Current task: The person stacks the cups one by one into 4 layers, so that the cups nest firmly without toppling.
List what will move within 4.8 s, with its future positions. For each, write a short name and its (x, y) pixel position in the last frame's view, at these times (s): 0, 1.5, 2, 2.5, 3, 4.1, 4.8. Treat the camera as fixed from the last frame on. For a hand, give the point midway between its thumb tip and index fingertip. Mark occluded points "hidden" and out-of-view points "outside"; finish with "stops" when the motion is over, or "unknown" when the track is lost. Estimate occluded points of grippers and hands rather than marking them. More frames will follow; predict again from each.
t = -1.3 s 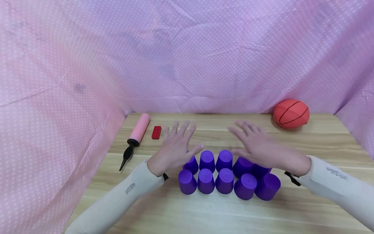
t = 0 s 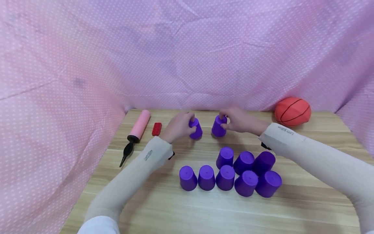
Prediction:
purple plastic cup: (196, 129) (199, 119) stops
purple plastic cup: (219, 127) (214, 120) stops
purple plastic cup: (225, 157) (225, 157) (225, 157) (226, 158) (225, 152) (227, 122) (226, 121)
purple plastic cup: (244, 162) (244, 162) (244, 162) (245, 161) (247, 151) (246, 123) (242, 122)
left hand: (193, 126) (216, 136) (227, 155) (226, 158) (225, 148) (229, 117) (227, 115)
right hand: (221, 123) (234, 117) (248, 156) (248, 162) (252, 151) (250, 120) (247, 119)

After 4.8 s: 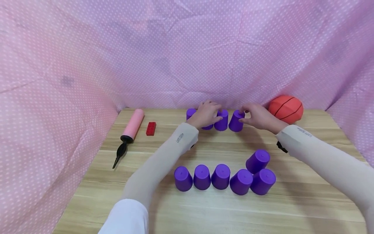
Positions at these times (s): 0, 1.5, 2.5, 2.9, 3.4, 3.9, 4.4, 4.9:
purple plastic cup: (258, 161) (259, 162) (261, 164) (259, 157) (245, 125) (238, 105) (240, 103) (243, 105)
purple plastic cup: (183, 179) (183, 179) (184, 181) (182, 164) (189, 128) (199, 107) (201, 104) (202, 104)
left hand: (221, 113) (180, 178) (179, 182) (176, 164) (185, 125) (198, 101) (201, 97) (196, 105)
right hand: (241, 118) (265, 162) (265, 163) (263, 155) (248, 121) (238, 102) (238, 99) (242, 100)

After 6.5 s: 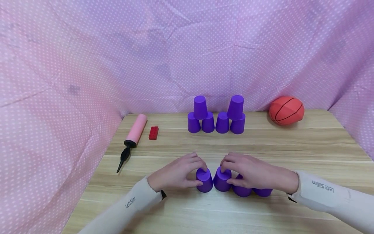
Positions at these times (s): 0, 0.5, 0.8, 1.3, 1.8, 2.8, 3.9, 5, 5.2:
purple plastic cup: (204, 180) (200, 170) (193, 140) (187, 99) (197, 89) (205, 88) stops
purple plastic cup: (222, 179) (222, 167) (221, 136) (220, 104) (216, 106) stops
purple plastic cup: (242, 186) (242, 186) (242, 186) (242, 186) (242, 186) (242, 186) (242, 186) (240, 182) (232, 173)
purple plastic cup: (264, 190) (264, 190) (264, 190) (264, 190) (264, 190) (264, 190) (264, 190) (262, 179) (260, 171)
left hand: (203, 179) (198, 167) (190, 137) (185, 92) (196, 80) (204, 77) (236, 166) (246, 180) (236, 171)
right hand: (224, 179) (225, 164) (226, 134) (221, 99) (215, 101) (217, 101) (257, 156) (269, 180) (268, 174)

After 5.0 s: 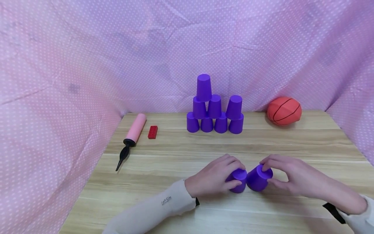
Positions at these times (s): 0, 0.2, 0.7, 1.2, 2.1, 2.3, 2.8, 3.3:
purple plastic cup: (238, 181) (230, 172) (209, 142) (196, 113) (196, 81) (198, 74) (206, 62) (214, 63)
purple plastic cup: (259, 177) (257, 170) (246, 141) (234, 108) (227, 89) stops
left hand: (243, 178) (234, 169) (209, 139) (194, 106) (194, 69) (196, 62) (205, 49) (216, 49)
right hand: (266, 179) (265, 173) (253, 143) (239, 105) (227, 80) (228, 79) (228, 77) (228, 76)

